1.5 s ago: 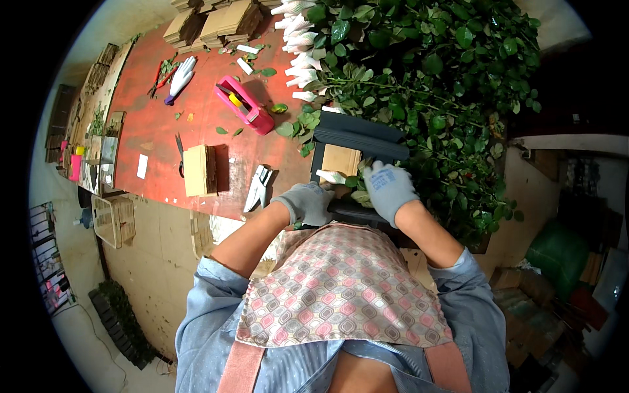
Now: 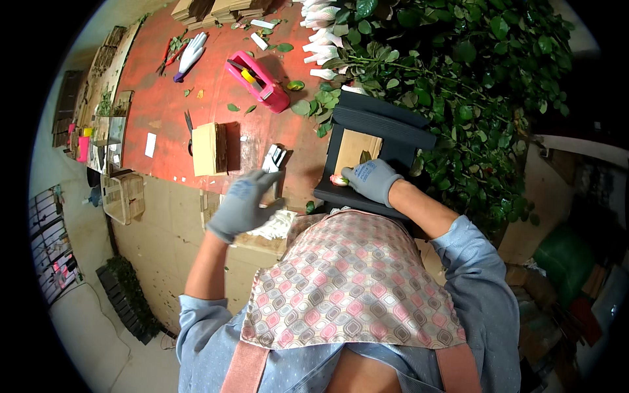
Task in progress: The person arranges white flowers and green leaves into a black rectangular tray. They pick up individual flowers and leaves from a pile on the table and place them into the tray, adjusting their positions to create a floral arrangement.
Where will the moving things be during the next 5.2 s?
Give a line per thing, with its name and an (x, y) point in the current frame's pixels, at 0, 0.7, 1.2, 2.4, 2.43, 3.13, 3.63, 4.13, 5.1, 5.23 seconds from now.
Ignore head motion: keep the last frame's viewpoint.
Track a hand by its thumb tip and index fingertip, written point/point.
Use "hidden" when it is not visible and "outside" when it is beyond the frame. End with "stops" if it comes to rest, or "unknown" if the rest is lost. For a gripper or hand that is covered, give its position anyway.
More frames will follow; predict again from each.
pink rose with leafy stem: hidden hidden (413, 66) (368, 165) (365, 165) (350, 172) (342, 172) (341, 168) hidden hidden
left hand: (283, 203)/(283, 177) (338, 199)/(348, 187) (333, 199)/(346, 187) (341, 199)/(348, 186) (341, 199)/(347, 186) (327, 169)/(327, 163) (258, 206)/(251, 187) (343, 201)/(351, 182) (333, 193)/(345, 179) (333, 191)/(344, 176)
right hand: (354, 180)/(352, 178) (355, 160)/(351, 156) (426, 77)/(424, 66) (378, 175)/(380, 161) (372, 171)/(374, 160) (360, 172)/(357, 165) (357, 173)/(353, 167) (350, 172)/(347, 168) (440, 0)/outside (461, 3)/outside

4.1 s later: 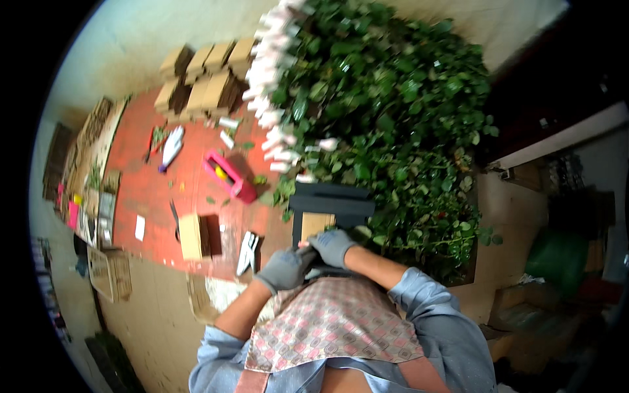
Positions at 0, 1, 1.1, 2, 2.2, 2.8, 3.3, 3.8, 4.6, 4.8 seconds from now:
leafy rose with white sleeve: hidden (340, 71) (346, 80) (367, 127) (391, 120) (388, 166) (344, 173) hidden hidden hidden
leafy rose with white sleeve: hidden hidden hidden hidden hidden hidden hidden (335, 104) (359, 104) (348, 93)
left hand: (311, 272)/(315, 255) (302, 267)/(311, 254) (302, 265)/(310, 251) (301, 264)/(308, 250) (304, 263)/(312, 250) stops
right hand: (314, 247)/(312, 244) (360, 84)/(361, 73) (371, 86)/(373, 73) (390, 135)/(388, 122) (417, 121)/(418, 111) (409, 177)/(410, 156) (349, 85)/(346, 74) (346, 108)/(342, 96) (369, 108)/(366, 86) (361, 98)/(357, 82)

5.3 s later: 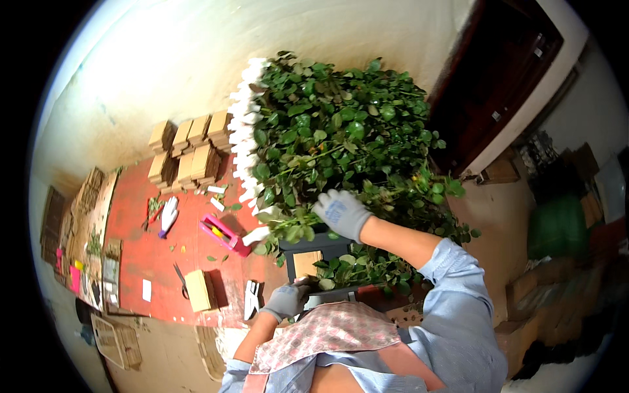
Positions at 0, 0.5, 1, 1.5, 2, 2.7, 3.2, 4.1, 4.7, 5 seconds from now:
pink rose with leafy stem: hidden (293, 163) (299, 133) (395, 46) (496, 62) (361, 182) (341, 265) (310, 276) (305, 274) (300, 275)
white mesh bud sleeve: hidden hidden (223, 145) outside hidden (270, 185) (293, 275) (298, 278) (293, 276) (264, 282)
left hand: (306, 298)/(308, 293) (306, 298)/(307, 292) (306, 297)/(309, 293) (310, 297)/(310, 294) (311, 297)/(312, 292) (306, 300)/(305, 296) (309, 300)/(309, 293) (304, 302)/(308, 288) (276, 274)/(275, 269) (288, 298)/(285, 278)
right hand: (326, 212)/(323, 208) (304, 170)/(298, 163) (327, 127)/(323, 123) (412, 58)/(409, 51) (526, 40)/(521, 40) (413, 173)/(398, 163) (363, 264)/(360, 259) (316, 274)/(307, 266) stops

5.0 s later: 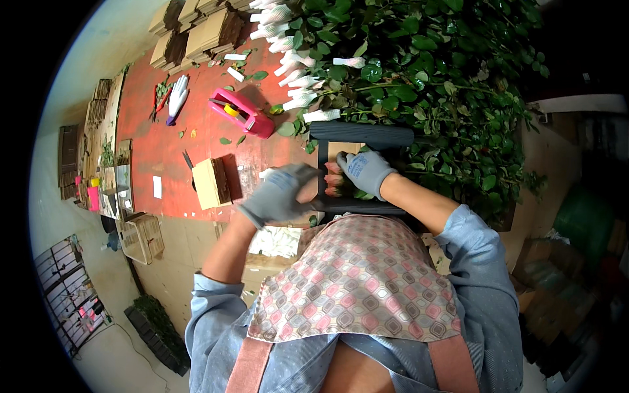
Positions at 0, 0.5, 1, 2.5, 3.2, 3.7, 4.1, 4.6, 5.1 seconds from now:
pink rose with leafy stem: hidden hidden (402, 69) outside (396, 152) (338, 149) (344, 153) (340, 151) (337, 151)
white mesh bud sleeve: (289, 168) (229, 177) stops
white mesh bud sleeve: hidden hidden hidden outside (338, 143) (327, 149) (333, 152) (329, 150) (266, 161)
left hand: (314, 202)/(314, 173) (334, 207)/(341, 183) (331, 205)/(337, 177) (344, 203)/(342, 179) (345, 204)/(341, 180) (338, 204)/(344, 180) (336, 205)/(342, 176) (319, 152)/(319, 147) (323, 186)/(328, 170)
right hand: (354, 168)/(346, 157) (345, 161)/(334, 146) (392, 88)/(387, 73) outside (420, 163)/(410, 150) (336, 164)/(341, 154) (353, 154)/(346, 143) (354, 150)/(344, 135) (350, 154)/(345, 143)

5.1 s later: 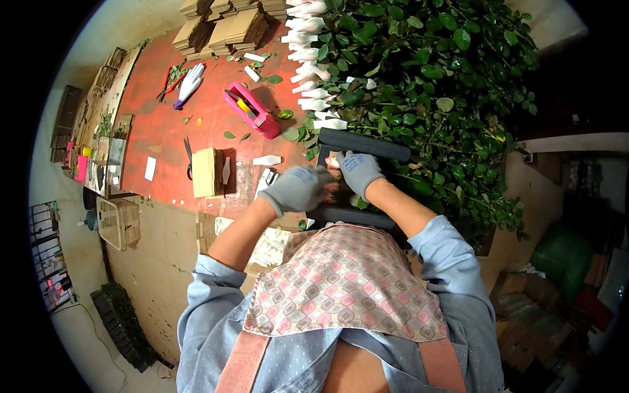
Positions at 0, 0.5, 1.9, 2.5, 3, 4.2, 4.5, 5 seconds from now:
pink rose with leafy stem: hidden hidden (465, 115) (400, 167) (362, 163) (335, 151) stops
white mesh bud sleeve: hidden hidden (403, 102) (343, 151) (336, 154) (297, 140) (294, 169) hidden
left hand: (319, 192)/(326, 177) (324, 196)/(340, 175) (330, 196)/(346, 172) (331, 194)/(342, 174) (331, 197)/(343, 173) (280, 140)/(280, 144) (331, 186)/(339, 171) (335, 191)/(342, 174)
right hand: (346, 167)/(343, 156) (338, 146)/(336, 129) (493, 130)/(489, 118) (428, 185)/(426, 175) (377, 176)/(373, 160) (350, 158)/(343, 145) (355, 163)/(341, 147) (362, 168)/(346, 151)

